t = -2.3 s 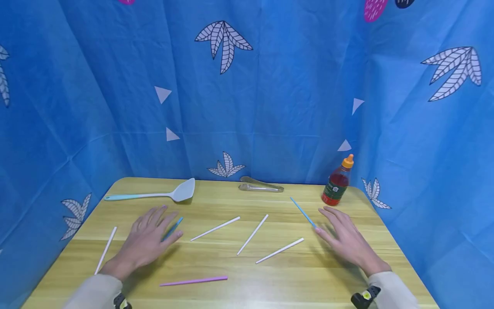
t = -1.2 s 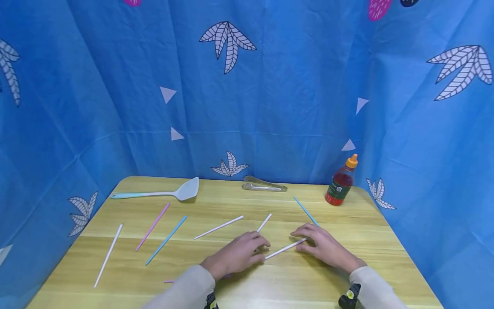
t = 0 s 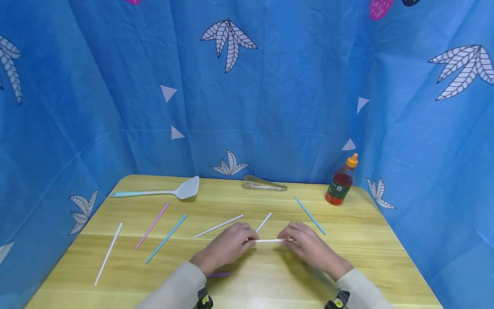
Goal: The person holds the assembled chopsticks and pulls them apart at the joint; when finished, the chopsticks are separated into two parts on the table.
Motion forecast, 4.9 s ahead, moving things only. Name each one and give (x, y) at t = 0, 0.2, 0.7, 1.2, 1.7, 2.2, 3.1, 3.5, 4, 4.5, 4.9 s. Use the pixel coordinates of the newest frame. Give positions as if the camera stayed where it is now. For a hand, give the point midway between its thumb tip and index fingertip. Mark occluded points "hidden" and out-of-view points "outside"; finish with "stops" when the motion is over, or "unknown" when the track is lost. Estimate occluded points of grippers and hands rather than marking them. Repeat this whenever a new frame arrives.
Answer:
white chopstick tip half: (258, 241) (254, 239) (246, 244) (193, 226) (205, 208) (218, 201) (222, 207) stops
white chopstick handle half: (283, 240) (278, 241) (272, 245) (323, 231) (291, 208) (267, 199) (256, 205) stops
left hand: (258, 240) (253, 238) (246, 243) (194, 225) (204, 208) (218, 201) (222, 206) (221, 206) (214, 218) (214, 229) (215, 227)
right hand: (282, 240) (277, 241) (272, 245) (321, 231) (292, 210) (269, 200) (258, 207) (257, 207) (257, 207) (257, 207) (258, 199)

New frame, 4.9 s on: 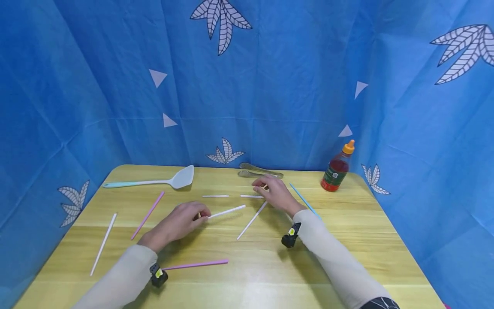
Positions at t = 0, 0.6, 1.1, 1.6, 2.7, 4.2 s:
white chopstick tip half: (211, 216) (226, 226) (227, 233) (214, 229) (211, 200) (217, 202)
white chopstick handle half: (234, 209) (246, 225) (249, 233) (268, 227) (252, 196) (250, 202)
left hand: (211, 217) (227, 227) (228, 234) (206, 228) (210, 200) (217, 201)
right hand: (254, 188) (249, 224) (251, 234) (276, 225) (257, 197) (254, 202)

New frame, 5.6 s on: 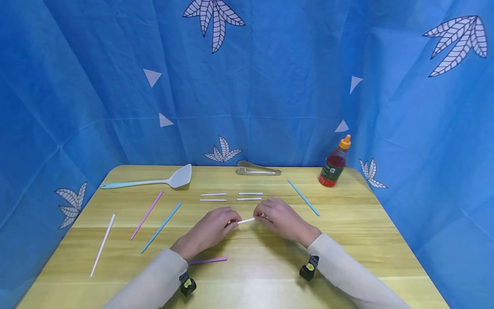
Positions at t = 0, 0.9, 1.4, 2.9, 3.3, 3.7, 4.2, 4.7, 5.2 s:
white chopstick tip half: (239, 222) (205, 212) (185, 206) (214, 206) stops
white chopstick handle half: (256, 219) (282, 210) (296, 205) (248, 205) stops
white chopstick tip half: (96, 260) (96, 260) (96, 260) (96, 260) (96, 260) (96, 260) (96, 260) (97, 261) (104, 232)
white chopstick handle half: (109, 228) (109, 228) (109, 228) (109, 228) (109, 228) (109, 228) (109, 228) (110, 228) (115, 219)

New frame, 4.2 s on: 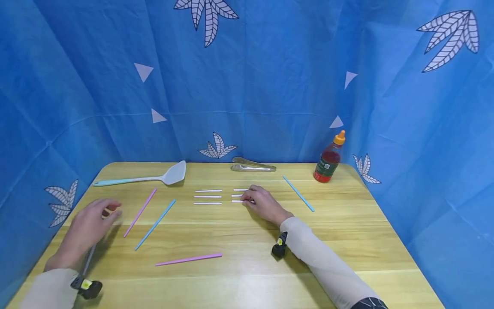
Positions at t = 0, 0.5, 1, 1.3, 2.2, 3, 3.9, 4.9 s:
white chopstick tip half: (89, 259) (88, 260) (95, 231) (111, 222) (197, 220) (208, 224) (180, 210) (211, 210)
white chopstick handle half: (105, 214) (101, 226) (106, 217) (125, 208) (214, 218) (229, 222) (268, 206) (244, 209)
left hand: (126, 208) (101, 233) (99, 229) (117, 219) (201, 219) (211, 223) (186, 209) (214, 209)
right hand: (243, 201) (243, 201) (243, 201) (243, 199) (221, 214) (233, 223) (270, 206) (247, 209)

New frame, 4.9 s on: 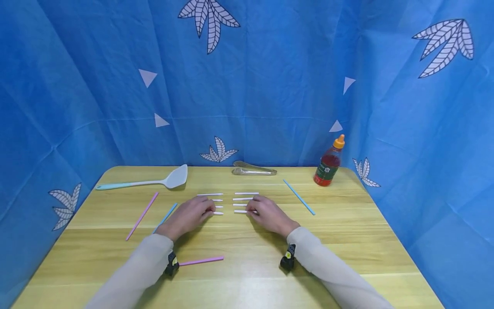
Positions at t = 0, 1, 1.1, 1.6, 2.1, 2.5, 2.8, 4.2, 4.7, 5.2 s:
pink chopstick tip half: (184, 264) (184, 264) (184, 264) (184, 264) (189, 260) (196, 252) (202, 241) (183, 218) (186, 214) (202, 213)
pink chopstick handle half: (208, 260) (208, 260) (208, 260) (208, 260) (208, 259) (214, 251) (221, 240) (260, 207) (274, 204) (258, 215)
left hand: (215, 212) (208, 212) (204, 216) (193, 250) (193, 259) (198, 251) (205, 240) (191, 218) (189, 214) (206, 213)
right hand: (248, 212) (246, 211) (246, 211) (246, 211) (246, 211) (238, 208) (227, 222) (262, 209) (276, 205) (260, 215)

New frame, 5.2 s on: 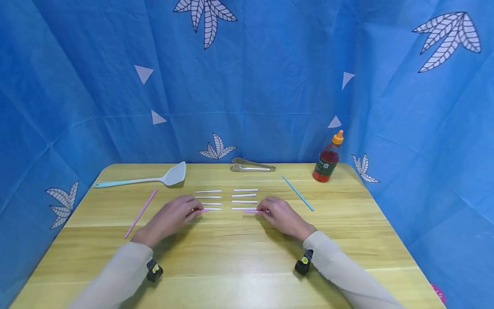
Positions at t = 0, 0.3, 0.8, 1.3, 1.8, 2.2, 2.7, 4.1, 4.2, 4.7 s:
pink chopstick tip half: (201, 211) (207, 213) stops
pink chopstick handle half: (256, 212) (250, 215) (246, 215) (245, 215) (245, 215) (246, 216) (244, 216) hidden hidden hidden
pink chopstick tip half: (133, 226) (133, 226) (133, 226) (133, 226) (133, 226) (136, 214) (143, 211) (200, 223) (202, 222) (204, 224)
pink chopstick handle half: (149, 200) (149, 200) (149, 200) (149, 200) (149, 200) (150, 201) (160, 200) (219, 220) (220, 220) (223, 221)
left hand: (204, 211) (211, 212) (215, 215) (211, 212) (155, 203) (141, 213) (151, 209) (207, 219) stops
right hand: (259, 212) (251, 214) (247, 215) (247, 215) (247, 215) (247, 216) (247, 210) (222, 219) (223, 219) (226, 221)

